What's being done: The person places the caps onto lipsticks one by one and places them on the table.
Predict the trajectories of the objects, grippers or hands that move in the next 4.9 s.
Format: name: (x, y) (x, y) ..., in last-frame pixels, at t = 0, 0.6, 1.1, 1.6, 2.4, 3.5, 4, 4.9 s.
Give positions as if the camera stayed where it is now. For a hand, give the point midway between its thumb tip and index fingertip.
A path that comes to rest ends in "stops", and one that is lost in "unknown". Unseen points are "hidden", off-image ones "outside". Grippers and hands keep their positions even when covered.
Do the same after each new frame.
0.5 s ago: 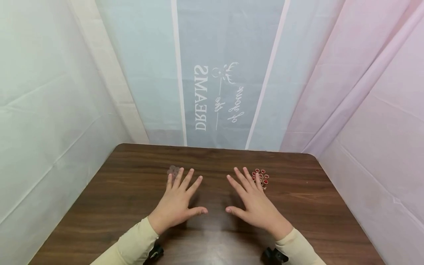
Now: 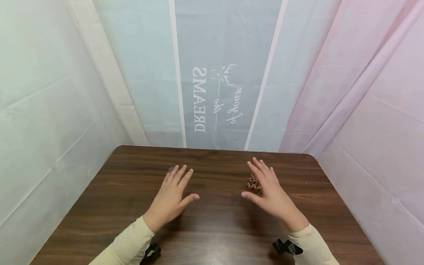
gold lipstick with red tip: (264, 184) (264, 184) (264, 184) (264, 184) (264, 184) (272, 171) (250, 177) (224, 197)
clear lipstick cap: hidden (169, 188) (169, 188) (169, 188) (168, 182) (173, 186) (175, 189) (186, 189)
left hand: (197, 184) (171, 173) (169, 190) (170, 191) (170, 186) (176, 191) (179, 195) (191, 194)
right hand: (248, 180) (270, 168) (278, 173) (273, 181) (270, 184) (274, 176) (252, 183) (227, 203)

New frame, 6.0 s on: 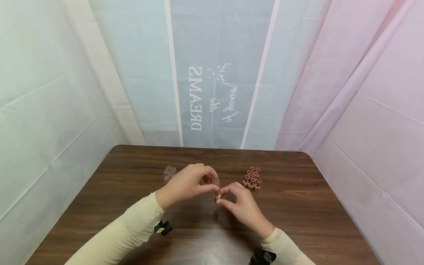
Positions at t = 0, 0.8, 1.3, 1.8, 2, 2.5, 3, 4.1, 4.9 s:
gold lipstick with red tip: (217, 195) (219, 195) (219, 194) (216, 179) (211, 169) (202, 160) (194, 164) stops
clear lipstick cap: (216, 183) (219, 187) (219, 186) (217, 172) (212, 163) (202, 155) (194, 159) stops
left hand: (220, 187) (221, 191) (206, 191) (186, 187) (181, 185) (178, 183) (178, 186) stops
right hand: (220, 201) (221, 201) (221, 201) (219, 185) (213, 176) (203, 164) (197, 167) (206, 163) (233, 176)

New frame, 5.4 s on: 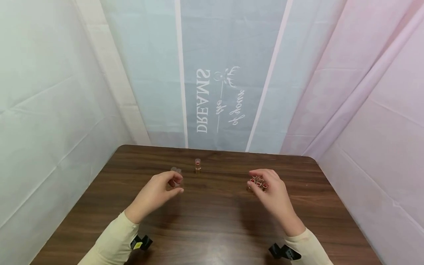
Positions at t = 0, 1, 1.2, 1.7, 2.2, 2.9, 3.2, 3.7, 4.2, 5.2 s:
gold lipstick with red tip: (263, 189) (263, 189) (263, 189) (263, 189) (263, 189) (263, 190) (263, 190) (270, 180) (248, 180) (228, 195)
clear lipstick cap: hidden (169, 179) (170, 180) (170, 179) (168, 174) (171, 171) (174, 173) (175, 174) (179, 178) (206, 178)
left hand: (185, 188) (171, 181) (172, 181) (174, 182) (171, 177) (175, 173) (177, 175) (178, 177) (183, 181) (211, 183)
right hand: (253, 180) (268, 174) (268, 175) (267, 178) (269, 180) (267, 194) (266, 195) (273, 186) (250, 187) (230, 202)

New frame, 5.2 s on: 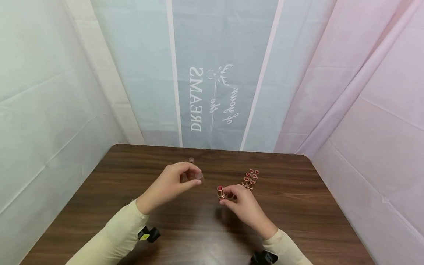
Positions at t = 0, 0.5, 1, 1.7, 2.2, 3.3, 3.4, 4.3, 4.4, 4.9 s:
gold lipstick with red tip: (221, 193) (221, 194) (222, 194) (223, 194) (224, 194) (215, 174) (211, 165) (202, 165) stops
clear lipstick cap: (198, 177) (219, 179) (222, 182) (222, 184) (225, 187) (216, 167) (213, 159) (202, 159) stops
left hand: (204, 181) (223, 183) (224, 187) (223, 188) (225, 191) (183, 185) (180, 182) (171, 178) stops
right hand: (223, 200) (223, 200) (223, 199) (224, 198) (224, 199) (217, 179) (214, 171) (205, 169) (205, 169) (207, 163)

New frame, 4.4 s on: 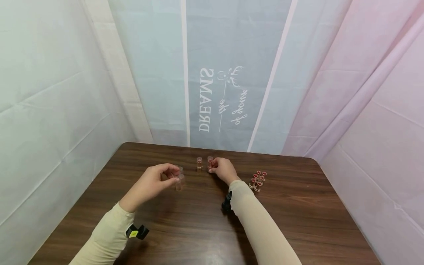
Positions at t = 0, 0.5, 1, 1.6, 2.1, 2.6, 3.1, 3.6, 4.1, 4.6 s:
gold lipstick with red tip: (258, 187) (258, 187) (258, 187) (258, 187) (258, 187) (258, 187) (258, 187) (258, 187) (262, 174) (225, 195)
clear lipstick cap: hidden hidden hidden hidden (176, 181) (176, 181) (179, 173) (180, 175) (180, 175) (185, 180)
left hand: (181, 177) (182, 179) (187, 181) (185, 178) (181, 181) (181, 183) (183, 176) (185, 179) (185, 180) (190, 185)
right hand: (213, 169) (215, 163) (250, 157) (262, 168) (268, 168) (269, 169) (265, 186) (261, 193) (263, 181) (226, 202)

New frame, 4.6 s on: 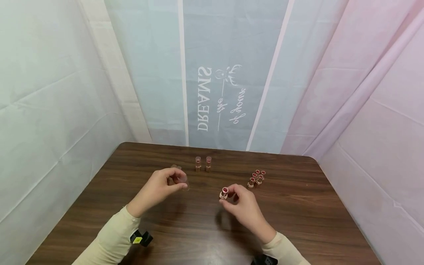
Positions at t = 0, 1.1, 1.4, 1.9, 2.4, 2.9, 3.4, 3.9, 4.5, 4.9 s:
gold lipstick with red tip: (224, 194) (220, 195) (222, 195) (223, 194) (223, 193) (223, 192) (227, 188) (228, 188) (222, 165) (218, 165)
clear lipstick cap: (183, 180) (220, 179) (222, 181) (222, 184) (223, 184) (223, 184) (228, 181) (230, 180) (224, 159) (219, 158)
left hand: (188, 184) (225, 184) (227, 186) (227, 189) (228, 189) (224, 188) (201, 188) (195, 187) (188, 183) (186, 181)
right hand: (225, 201) (222, 202) (222, 202) (223, 200) (224, 198) (225, 196) (228, 196) (229, 195) (223, 170) (220, 167)

